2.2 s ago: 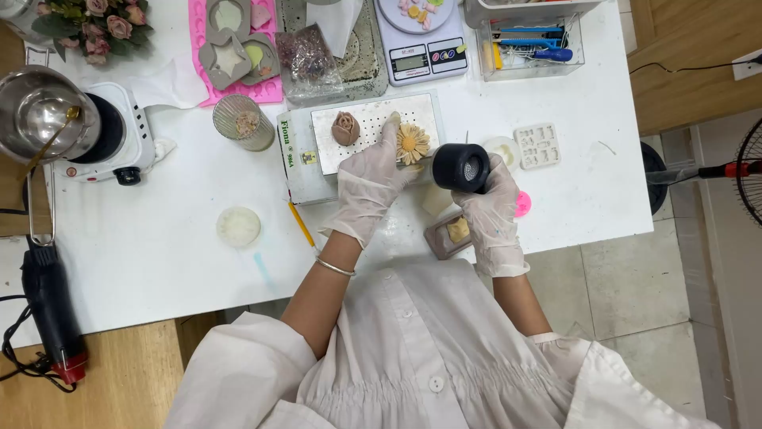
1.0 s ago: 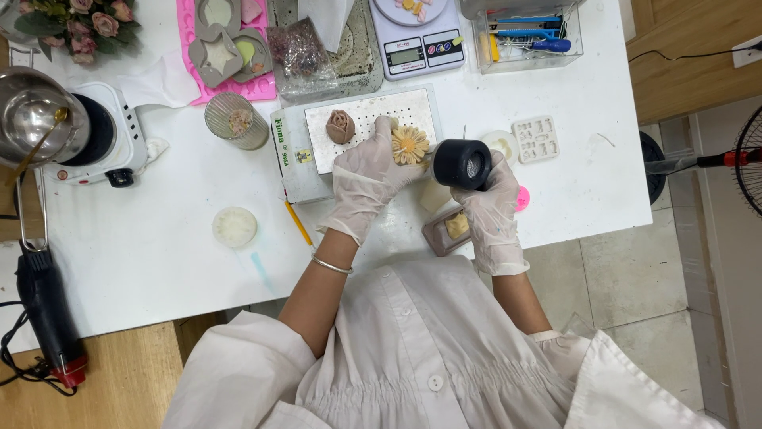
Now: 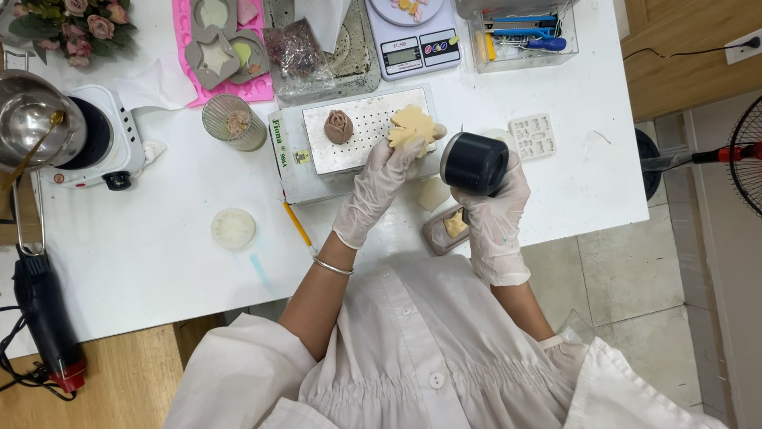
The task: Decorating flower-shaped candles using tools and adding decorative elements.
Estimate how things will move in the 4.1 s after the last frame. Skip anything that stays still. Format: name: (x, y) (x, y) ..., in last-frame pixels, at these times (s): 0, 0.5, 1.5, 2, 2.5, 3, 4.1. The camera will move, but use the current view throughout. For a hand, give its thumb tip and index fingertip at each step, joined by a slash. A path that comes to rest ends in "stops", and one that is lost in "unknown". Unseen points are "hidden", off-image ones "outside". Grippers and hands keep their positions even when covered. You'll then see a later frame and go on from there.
yellow daisy-shaped candle: (411, 126) (411, 131) (403, 143) (404, 142) (404, 142) (403, 146) (398, 154)
black handheld mini fan: (475, 164) (466, 162) (450, 148) (440, 97) (426, 97) (432, 103) (418, 129)
left hand: (413, 144)/(426, 139) (413, 146)/(408, 108) (409, 176)/(382, 104) (414, 189)/(370, 136) (421, 176)/(378, 122) (428, 174)/(387, 119) (400, 184)/(398, 174)
right hand: (449, 185)/(473, 153) (444, 180)/(467, 152) (441, 163)/(455, 135) (451, 115)/(445, 85) (435, 113)/(428, 79) (444, 120)/(437, 88) (416, 146)/(416, 107)

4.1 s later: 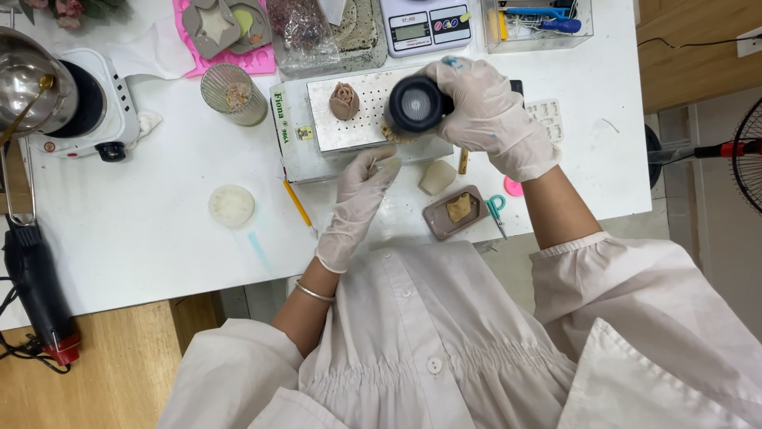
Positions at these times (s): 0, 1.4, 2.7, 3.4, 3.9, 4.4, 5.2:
yellow daisy-shaped candle: (396, 131) (389, 122) (384, 132) (387, 133) (394, 128) (391, 124) (395, 158)
black handheld mini fan: (419, 105) (432, 107) (431, 127) (441, 137) (455, 142) (457, 150) (469, 172)
left hand: (398, 163)/(395, 152) (386, 141)/(397, 148) (384, 131)/(377, 151) (382, 139)/(392, 129) (401, 140)/(397, 115) (374, 121)/(380, 135) (376, 150)/(408, 174)
right hand: (416, 123)/(417, 80) (439, 128)/(444, 91) (439, 150)/(439, 116) (440, 158)/(445, 128) (442, 164)/(457, 132) (438, 171)/(459, 136) (441, 192)/(465, 150)

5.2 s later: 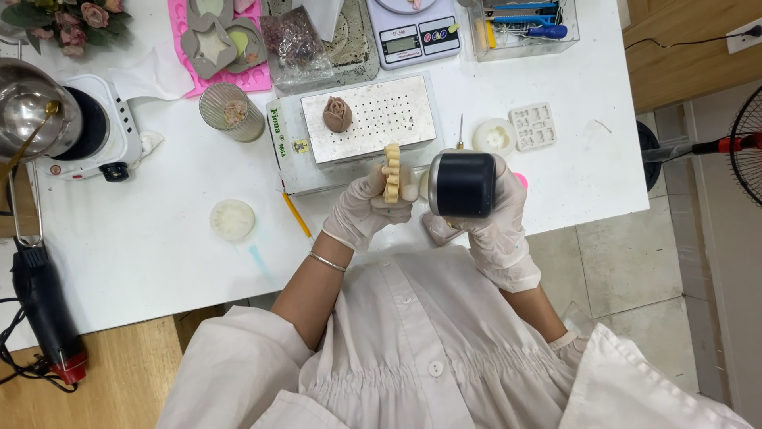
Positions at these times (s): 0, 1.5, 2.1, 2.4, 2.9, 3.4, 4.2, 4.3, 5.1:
yellow daisy-shaped candle: (392, 173) (402, 152) (405, 149) (408, 156) (407, 158) (403, 146) (379, 156) (376, 158) (375, 180)
black handheld mini fan: (462, 185) (471, 167) (461, 176) (466, 165) (459, 155) (484, 147) (495, 186) (507, 183) (553, 151)
left hand: (372, 167)/(405, 188) (402, 155)/(408, 146) (413, 162)/(405, 151) (418, 167)/(403, 172) (420, 168)/(405, 169) (394, 147)/(401, 149) (366, 155)/(374, 164) (361, 156)/(369, 165) (375, 180)/(378, 182)
right hand: (435, 206)/(457, 164) (450, 188)/(472, 158) (443, 188)/(463, 149) (450, 181)/(470, 141) (448, 168)/(464, 130) (465, 178)/(479, 136) (485, 202)/(470, 167) (492, 199)/(487, 163) (537, 159)/(559, 137)

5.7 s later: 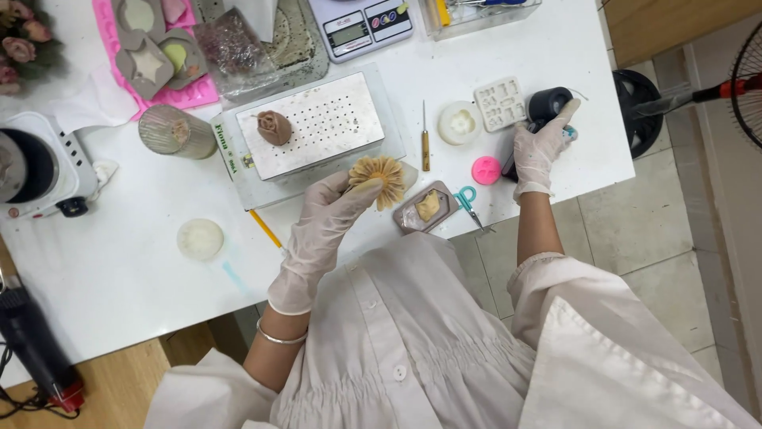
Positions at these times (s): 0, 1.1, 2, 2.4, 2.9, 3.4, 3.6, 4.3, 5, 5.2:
yellow daisy-shaped candle: (377, 181) (399, 187) (366, 149) (362, 136) (367, 145) (380, 126) (383, 130) (388, 130) stops
black handheld mini fan: (544, 116) (487, 146) stops
wooden-handled awl: (425, 141) (425, 141) (425, 141) (425, 141) (433, 138) (437, 144) (363, 173) (348, 178) (361, 180) (359, 182)
left hand: (375, 188)/(381, 178) (403, 234)/(397, 151) (358, 156)/(366, 161) (344, 140)/(358, 129) (343, 140)/(382, 137) (372, 143)/(376, 128) (377, 144)/(391, 130) (381, 145)/(395, 131) (386, 146)/(393, 133) (389, 146)/(395, 134)
right hand: (514, 125)/(580, 102) (415, 166)/(400, 161) (424, 165)/(390, 166) (459, 139)/(456, 134) (435, 151)/(451, 149) (504, 130)/(522, 107) (454, 158)/(472, 135) (443, 162)/(456, 140) (435, 164)/(438, 135) (437, 165)/(441, 137)

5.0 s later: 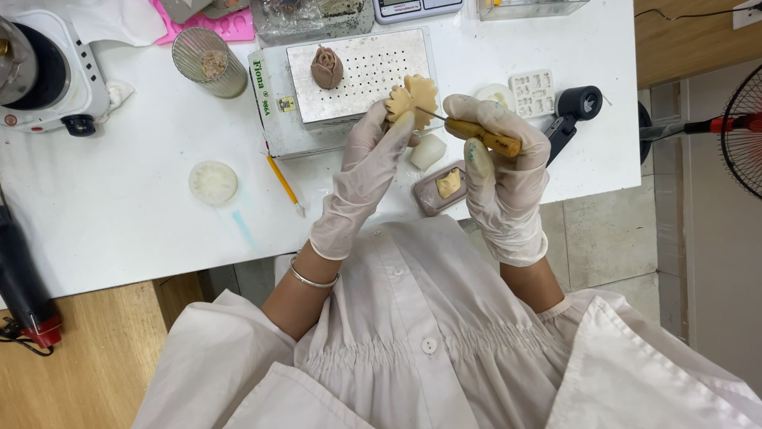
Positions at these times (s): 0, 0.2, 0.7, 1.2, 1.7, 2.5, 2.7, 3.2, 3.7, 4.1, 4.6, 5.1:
yellow daisy-shaped candle: (412, 101) (413, 102) (414, 103) (414, 105) (415, 108) (416, 109) (417, 111) (418, 112) (418, 116) stops
wooden-handled awl: (474, 132) (475, 133) (474, 133) (475, 132) (475, 132) (475, 130) (473, 131) (473, 132) (470, 134) (463, 138) (462, 141) (467, 153)
left hand: (408, 118)/(414, 106) (411, 118)/(416, 107) (410, 120)/(413, 99) (410, 122)/(414, 98) (410, 125)/(417, 103) (410, 126)/(419, 108) (414, 125)/(422, 109) (416, 126)/(424, 110) (419, 134)/(426, 120) stops
right hand: (470, 142)/(481, 110) (473, 142)/(484, 113) (470, 143)/(485, 116) (466, 141)/(485, 114) (463, 140)/(484, 113) (460, 139)/(475, 113) (458, 142)/(475, 116) (457, 138)/(471, 113) (452, 140)/(465, 114) (446, 142)/(460, 116) (448, 147)/(460, 120) (448, 158)/(465, 127)

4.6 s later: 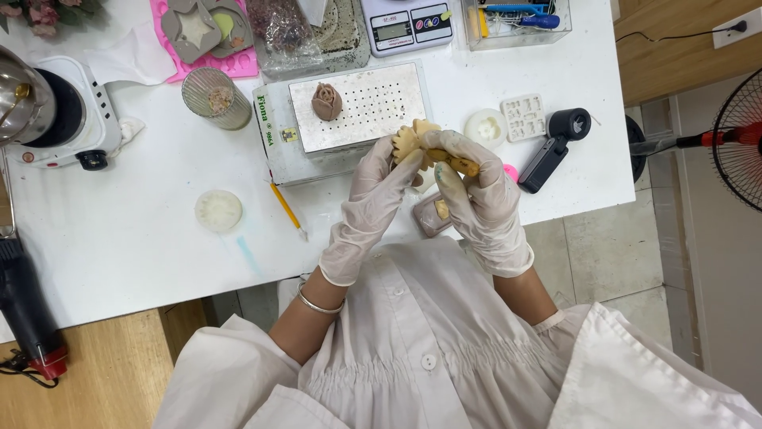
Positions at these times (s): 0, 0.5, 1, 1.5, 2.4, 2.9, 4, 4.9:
yellow daisy-shaped candle: (414, 142) (414, 143) (408, 148) (385, 138) (390, 110) (385, 105) (408, 105) (345, 104)
wooden-handled awl: (450, 160) (455, 170) (522, 113) (451, 100) (441, 85) stops
short white candle wick: hidden hidden hidden hidden hidden (403, 159) (419, 129) (459, 159)
left hand: (417, 155)/(419, 144) (416, 156)/(418, 144) (388, 149)/(391, 145) (338, 145)/(381, 130) (363, 112)/(393, 94) (354, 107)/(383, 87) (397, 129)/(400, 98) (365, 105)/(331, 85)
right hand: (441, 166)/(450, 140) (441, 176)/(454, 147) (502, 105)/(512, 89) (448, 114)/(447, 105) (393, 157)/(405, 144) (408, 170)/(414, 162) (429, 144)/(434, 136) (477, 153)/(448, 144)

